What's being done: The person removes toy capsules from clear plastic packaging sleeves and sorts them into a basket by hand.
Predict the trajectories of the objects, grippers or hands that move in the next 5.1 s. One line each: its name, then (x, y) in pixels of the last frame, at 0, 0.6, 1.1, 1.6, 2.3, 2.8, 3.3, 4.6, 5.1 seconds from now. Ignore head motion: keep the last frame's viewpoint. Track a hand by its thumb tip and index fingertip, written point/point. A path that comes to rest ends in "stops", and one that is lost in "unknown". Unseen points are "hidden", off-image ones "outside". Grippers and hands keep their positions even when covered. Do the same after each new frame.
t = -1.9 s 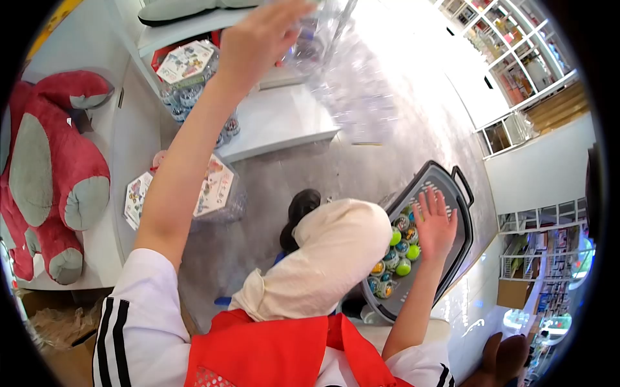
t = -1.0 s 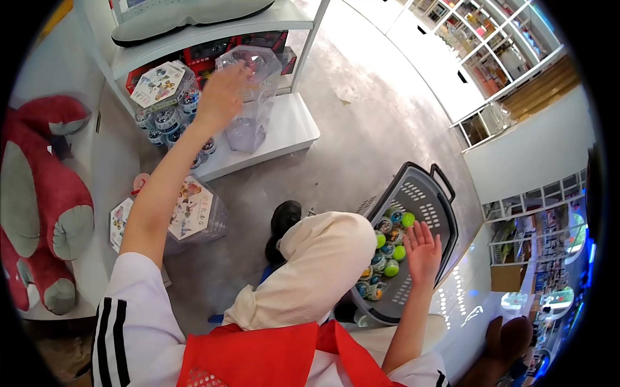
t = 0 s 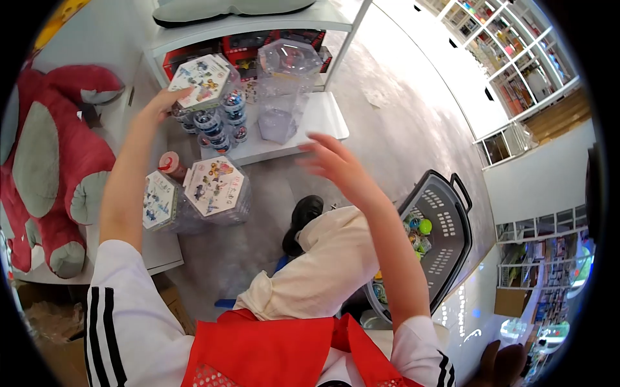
clear hexagonal sleeve with blue capsules: (210, 104) (212, 98) (186, 21) (564, 251) (484, 262) (453, 253) (454, 260) (465, 234) (464, 236)
left hand: (191, 87)/(189, 86) (195, 69)/(193, 78) (73, 12)/(75, 7) (574, 214)/(567, 153) (480, 197)/(481, 210) (452, 177)/(449, 195) (448, 200)/(444, 215) (459, 175)/(458, 173) (457, 175)/(450, 178)
right hand: (318, 145)/(308, 136) (228, 109)/(241, 83) (243, 133)/(297, 28) (499, 300)/(546, 288) (465, 289)/(470, 282) (495, 289)/(492, 288) (494, 286)/(494, 287) (491, 270)/(487, 263) (485, 272)/(481, 271)

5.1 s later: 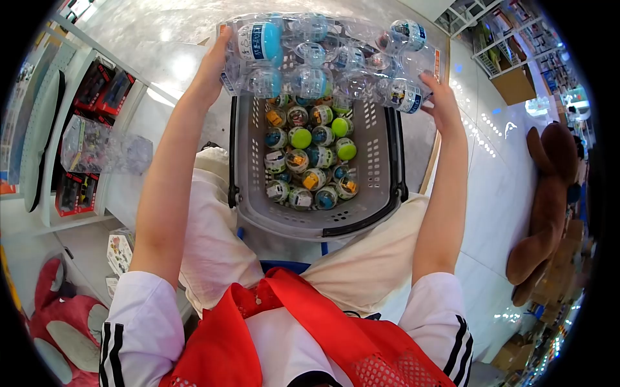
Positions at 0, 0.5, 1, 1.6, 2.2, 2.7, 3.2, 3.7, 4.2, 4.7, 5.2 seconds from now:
left hand: (225, 28)/(242, 33) (204, 53)/(231, 56) (230, 54)/(248, 67) (232, 44)/(251, 55) unknown
right hand: (424, 73)/(421, 74) (438, 95)/(420, 100) (407, 120)/(387, 130) (400, 128)/(390, 135) (426, 165)/(433, 155) (487, 186)/(491, 169) unknown

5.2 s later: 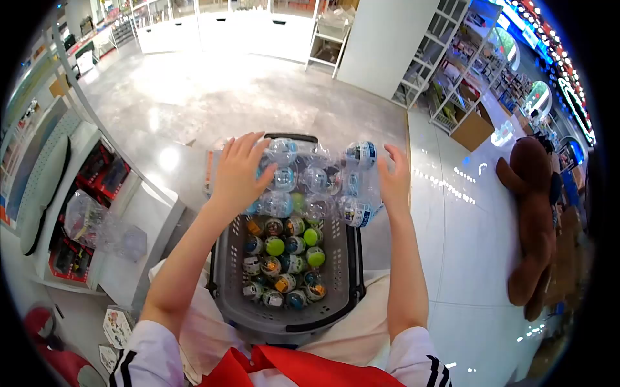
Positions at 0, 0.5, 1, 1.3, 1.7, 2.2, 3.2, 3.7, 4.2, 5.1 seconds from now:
blue capsule with blue toy: (360, 154) (361, 151) (362, 151) (378, 146) (398, 164) (323, 233) (315, 269) stops
blue capsule with yellow-black toy: (355, 211) (355, 211) (355, 211) (355, 211) (355, 211) (355, 211) (355, 211) (355, 211) (357, 200) (300, 245)
left hand: (272, 164)/(267, 139) (282, 178)/(277, 151) (281, 179)/(277, 153) (279, 180)/(275, 154) (281, 176)/(278, 149) (322, 250)/(328, 212) (317, 270)/(327, 263) (318, 225)/(333, 204) (299, 197)/(305, 168) (297, 187)/(304, 155)
right hand: (383, 155)/(388, 146) (350, 153)/(374, 139) (349, 154)/(368, 144) (384, 129)/(382, 137) (422, 158)/(384, 139) (329, 227)/(324, 209) (339, 246)/(339, 228) (370, 204)/(391, 193) (342, 202)/(381, 190) (300, 256)/(299, 232)

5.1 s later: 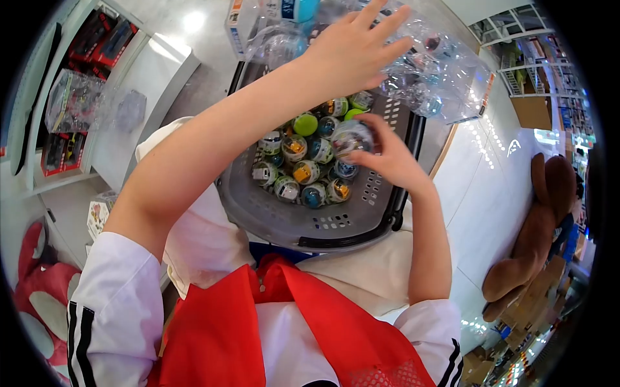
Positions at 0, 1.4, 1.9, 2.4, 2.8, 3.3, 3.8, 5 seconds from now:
clear hexagonal sleeve with blue capsules: (363, 50) (361, 38) (358, 46) (361, 37) (360, 35) (353, 31) (367, 31) (371, 50)
blue capsule with yellow-black toy: (354, 139) (283, 168) stops
blue capsule with orange toy: (293, 7) outside outside (256, 88) (319, 73) hidden hidden hidden
left hand: (384, 59)/(413, 22) outside outside outside outside outside outside outside
right hand: (351, 157)/(355, 120) (293, 10)/outside (256, 8)/outside (244, 70)/(244, 67) (314, 68)/(313, 73) (317, 60)/(321, 65) (439, 124)/(424, 131) (496, 105)/(488, 94)

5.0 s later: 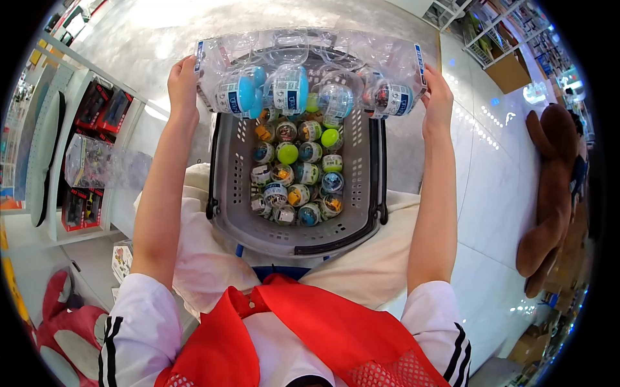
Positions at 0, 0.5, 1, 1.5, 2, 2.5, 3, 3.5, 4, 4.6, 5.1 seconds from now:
clear hexagonal sleeve with blue capsules: (312, 74) (308, 80) (298, 72) (307, 81) (308, 68) (305, 67) (305, 65) (298, 71) (309, 66) (312, 64) (305, 67)
blue capsule with red-black toy: (391, 99) (391, 99) (391, 99) (391, 99) (391, 99) (391, 99) (391, 99) (391, 99) (391, 99) (378, 40) (389, 41)
left hand: (193, 57)/(195, 58) (198, 60)/(208, 55) (178, 50)/(196, 60) (180, 48)/(201, 60) (221, 71)/(208, 52) (172, 103)/(185, 93) (199, 50)/(213, 52) (189, 49)/(208, 50) (197, 43)/(197, 32) (203, 40)/(208, 29) (203, 41)/(209, 30)
right hand: (427, 72)/(422, 66) (432, 85)/(409, 76) (422, 85)/(419, 66) (424, 72)/(414, 89) (421, 56)/(411, 73) (421, 57)/(412, 69) (424, 62)/(410, 68) (412, 61)/(400, 67) (396, 41)/(403, 44) (363, 46)/(399, 46) (391, 31)/(406, 51)

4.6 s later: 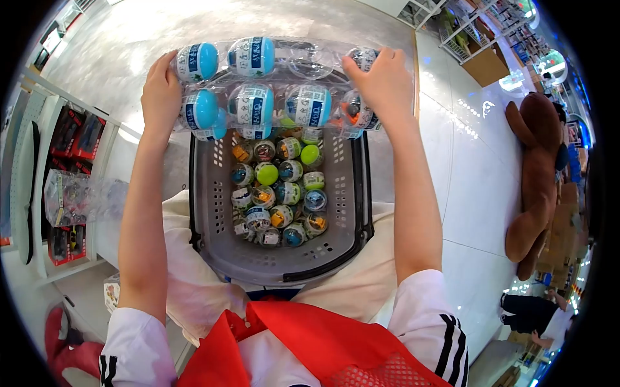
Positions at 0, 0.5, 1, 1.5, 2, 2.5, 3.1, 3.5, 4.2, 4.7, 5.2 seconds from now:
clear hexagonal sleeve with blue capsules: (289, 86) (281, 88) (276, 101) (274, 102) (275, 90) (285, 98) (276, 86) (275, 86) (272, 108) (271, 100) (269, 101)
blue capsule with red-black toy: (364, 62) (376, 58) (289, 215) (299, 214) stops
left hand: (168, 66)/(173, 52) (168, 67)/(175, 52) (163, 59)/(164, 47) (160, 60)/(165, 50) (157, 59)/(161, 44) (257, 71)/(261, 66) (261, 107)/(271, 72) (254, 104)/(280, 62) (254, 91)/(268, 50) (292, 127)/(314, 82) (290, 135)/(324, 97)
right hand: (344, 62)/(383, 59) (375, 44)/(389, 64) (284, 222)/(293, 198) (301, 218)/(302, 206) (301, 175)/(300, 145) (358, 120)/(387, 98) (353, 123)/(371, 101) (374, 109)/(398, 100) (382, 89)/(388, 94) (376, 72)/(386, 91) (378, 91)/(405, 88)

